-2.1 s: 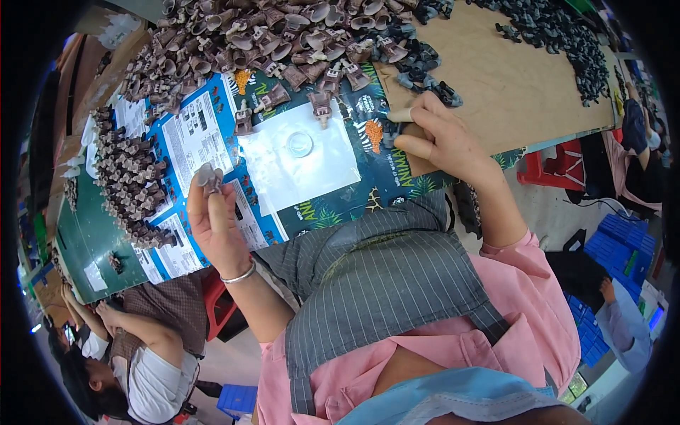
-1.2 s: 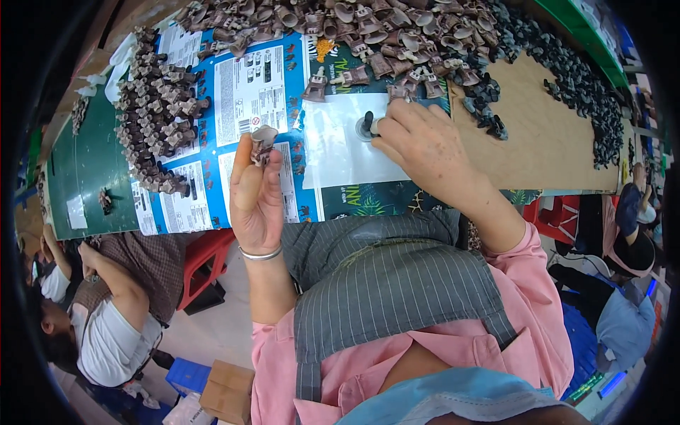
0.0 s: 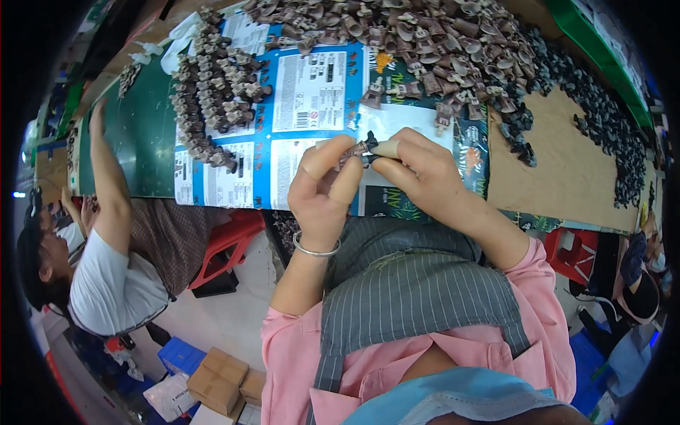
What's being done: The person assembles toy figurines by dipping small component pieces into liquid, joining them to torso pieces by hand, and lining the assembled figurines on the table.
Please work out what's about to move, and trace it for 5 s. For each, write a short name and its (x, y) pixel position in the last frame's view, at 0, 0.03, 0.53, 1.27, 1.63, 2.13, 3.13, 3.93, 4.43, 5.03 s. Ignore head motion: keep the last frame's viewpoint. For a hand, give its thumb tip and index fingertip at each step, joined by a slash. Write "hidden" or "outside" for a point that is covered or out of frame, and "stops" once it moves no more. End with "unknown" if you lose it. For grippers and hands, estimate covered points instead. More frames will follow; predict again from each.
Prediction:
brown toy torso: (351, 155) (342, 154) (314, 156) (305, 142) (302, 136) (268, 92) (265, 109) (249, 108) (240, 108) hidden
dark grey toy legs: (368, 149) (363, 150) (340, 150) hidden hidden (280, 93) (275, 109) (263, 110) (255, 111) hidden
left hand: (354, 161)/(343, 135) (350, 161)/(335, 133) (327, 158)/(296, 120) (357, 163)/(351, 135) (323, 139)/(305, 112) (295, 101)/(279, 71) (272, 116)/(261, 89) (277, 136)/(274, 110) (248, 118)/(240, 91) (341, 110)/(356, 86)
right hand: (376, 172)/(381, 159) (371, 176)/(377, 162) (345, 174)/(355, 164) (346, 160)/(346, 145) (393, 137)/(387, 118) (504, 137)/(510, 123) (511, 155)/(514, 142) (511, 160)/(515, 149) stops

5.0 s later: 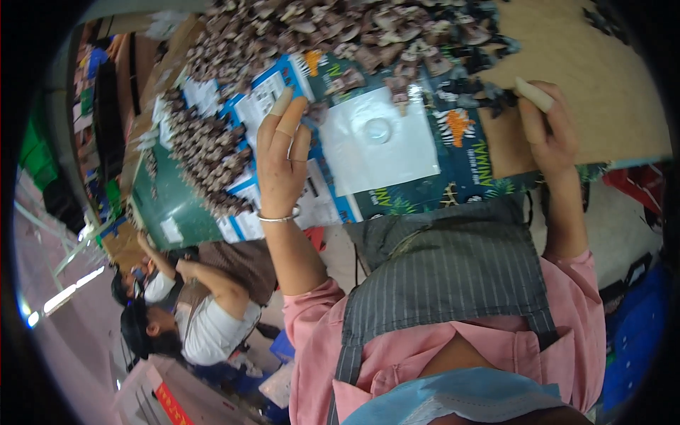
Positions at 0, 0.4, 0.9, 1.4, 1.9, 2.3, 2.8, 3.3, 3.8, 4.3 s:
brown toy torso: (316, 112) (304, 145) (305, 159) (305, 159) (305, 158) (305, 157) (311, 150) (328, 156) (355, 144) (324, 163)
dark grey toy legs: hidden hidden hidden (451, 118) (484, 100) (496, 100) (405, 120) (380, 125) (380, 124) (336, 156)
left hand: (304, 129)/(301, 102) (316, 149)/(297, 126) (314, 168)/(291, 144) (314, 168)/(291, 145) (314, 168)/(292, 144) (311, 167)/(291, 143) (313, 161)/(300, 139) (333, 164)/(322, 142) (349, 152)/(347, 128) (326, 158)/(305, 130)
right hand: (521, 98)/(520, 85) (490, 116)/(492, 101) (453, 128)/(457, 118) (465, 134)/(474, 114) (490, 108)/(472, 107) (515, 108)/(487, 111) (420, 139)/(426, 125) (398, 138)/(398, 127) (395, 141)/(399, 122) (353, 180)/(350, 163)

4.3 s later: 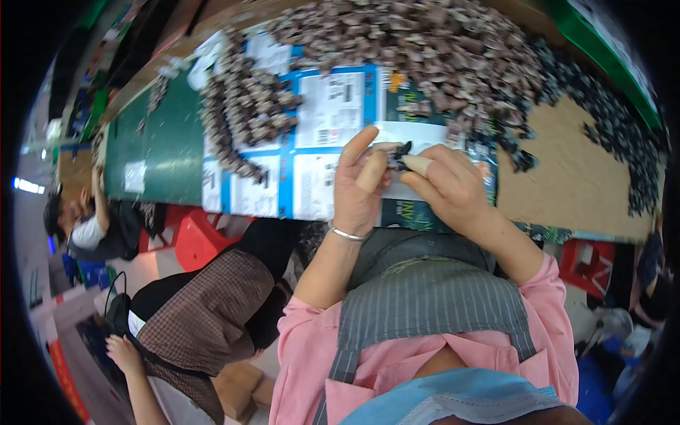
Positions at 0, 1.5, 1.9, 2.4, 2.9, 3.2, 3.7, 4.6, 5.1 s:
brown toy torso: (382, 159) (261, 146) hidden hidden hidden hidden hidden hidden hidden
brown toy torso: (416, 108) (416, 108) (416, 108) (400, 104) (365, 112) (330, 128) (372, 162) (403, 163) (401, 160)
dark grey toy legs: hidden hidden hidden hidden hidden (507, 170) (488, 160) (430, 149) (414, 156)
left hand: (380, 158)/(368, 129) (277, 143)/(240, 123) (274, 142)/(241, 116) (399, 112)/(403, 88) (360, 118)/(360, 93) (323, 123)/(313, 96) (362, 170)/(357, 147) (398, 175)/(395, 151) (394, 164)/(394, 142)
right hand: (404, 182)/(411, 166) (520, 151)/(526, 139) (516, 152)/(518, 140) (526, 164)/(532, 150) (495, 178)/(509, 161) (506, 182)/(514, 176) (488, 175)/(495, 169) (443, 164)/(449, 154) (422, 178)/(425, 163)

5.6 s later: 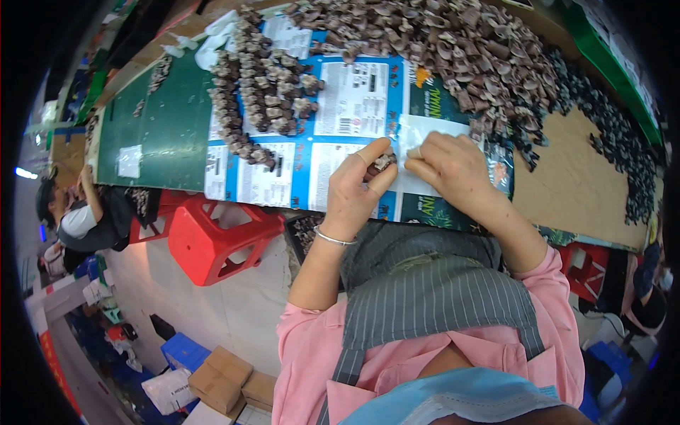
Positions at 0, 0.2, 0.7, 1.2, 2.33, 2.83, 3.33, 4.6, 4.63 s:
brown toy torso: (380, 164) (365, 160) (325, 152) (285, 146) hidden hidden hidden hidden hidden
brown toy torso: (477, 127) (477, 127) (477, 127) (477, 127) (479, 126) (407, 103) (406, 150) (396, 165) (396, 165)
dark grey toy legs: hidden hidden hidden hidden (521, 157) (490, 156) (449, 145) hidden hidden
left hand: (394, 169)/(386, 141) (396, 173)/(390, 145) (396, 175)/(392, 145) (301, 133)/(271, 107) (469, 133)/(482, 96) (408, 119)/(392, 81) (398, 162)/(393, 135) (405, 170)/(398, 136) (408, 173)/(404, 141)
right hand: (412, 166)/(423, 162) (397, 168)/(402, 159) (391, 176)/(392, 162) (535, 153)/(543, 139) (516, 167)/(529, 163) (496, 172)/(504, 165) (461, 163)/(461, 156) (406, 172)/(412, 161) (404, 168)/(409, 157)

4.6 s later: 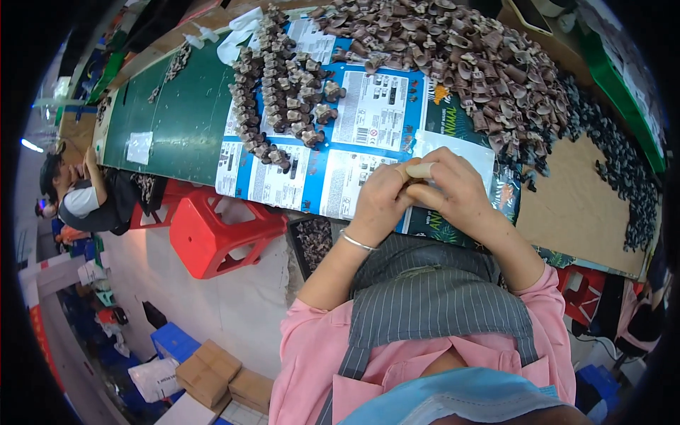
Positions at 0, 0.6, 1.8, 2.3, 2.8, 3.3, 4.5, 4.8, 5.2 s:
brown toy torso: hidden hidden hidden (368, 111) (382, 160) (376, 163) (448, 167) (421, 158) (339, 169)
dark grey toy legs: hidden hidden hidden hidden (533, 180) (521, 186) (472, 168) (445, 164) (408, 165)
left hand: (419, 188)/(418, 157) (408, 185)/(405, 159) (367, 71)/(369, 50) (374, 124)/(368, 90) (379, 160)/(370, 124) (364, 162)/(365, 134) (440, 172)/(442, 153) (415, 161)/(415, 142) (341, 175)/(332, 143)
right hand: (416, 184)/(422, 173) (424, 189)/(426, 175) (532, 176)/(529, 158) (536, 187)/(540, 173) (527, 197)/(533, 189) (527, 199)/(535, 190) (479, 184)/(485, 175) (444, 192)/(451, 186) (379, 189)/(381, 181)

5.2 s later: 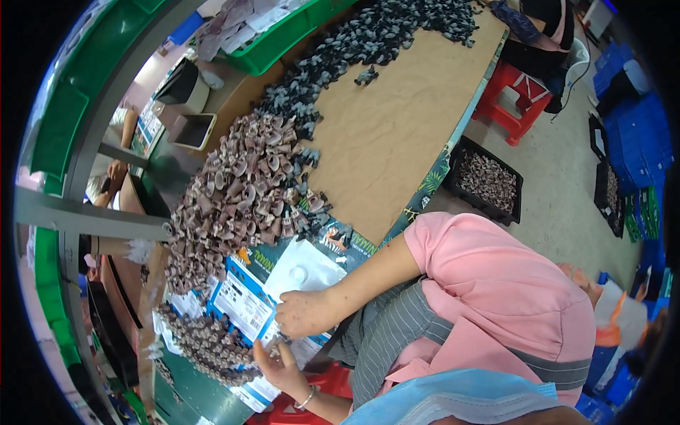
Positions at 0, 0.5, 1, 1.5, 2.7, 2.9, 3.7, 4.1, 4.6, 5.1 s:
brown toy torso: (275, 344) (272, 352) (270, 360) hidden hidden hidden hidden hidden hidden hidden
dark grey toy legs: (279, 314) (275, 334) (273, 350) hidden hidden hidden hidden hidden hidden hidden
brown toy torso: hidden hidden hidden hidden (262, 306) (261, 312) (279, 321) (286, 315) (295, 305) (298, 287)
dark grey toy legs: hidden hidden hidden hidden hidden (344, 203) (331, 205) (296, 271) (298, 269) (296, 278)
left hand: (280, 345)/(255, 339) (299, 342)/(295, 342) (277, 347)/(251, 358) (273, 356)/(240, 374) (265, 312)/(253, 301) (270, 312)/(251, 305) (285, 325)/(265, 318) (297, 320)/(274, 312) (298, 312)/(282, 301) (292, 297)/(284, 281)
right hand: (299, 329)/(295, 324) (296, 355)/(290, 353) (319, 263)/(308, 258) (331, 193)/(312, 188) (338, 206)/(319, 199) (348, 207)/(344, 197) (344, 212)/(338, 205) (311, 274)/(307, 268) (312, 268)/(304, 264) (311, 283)/(303, 274)

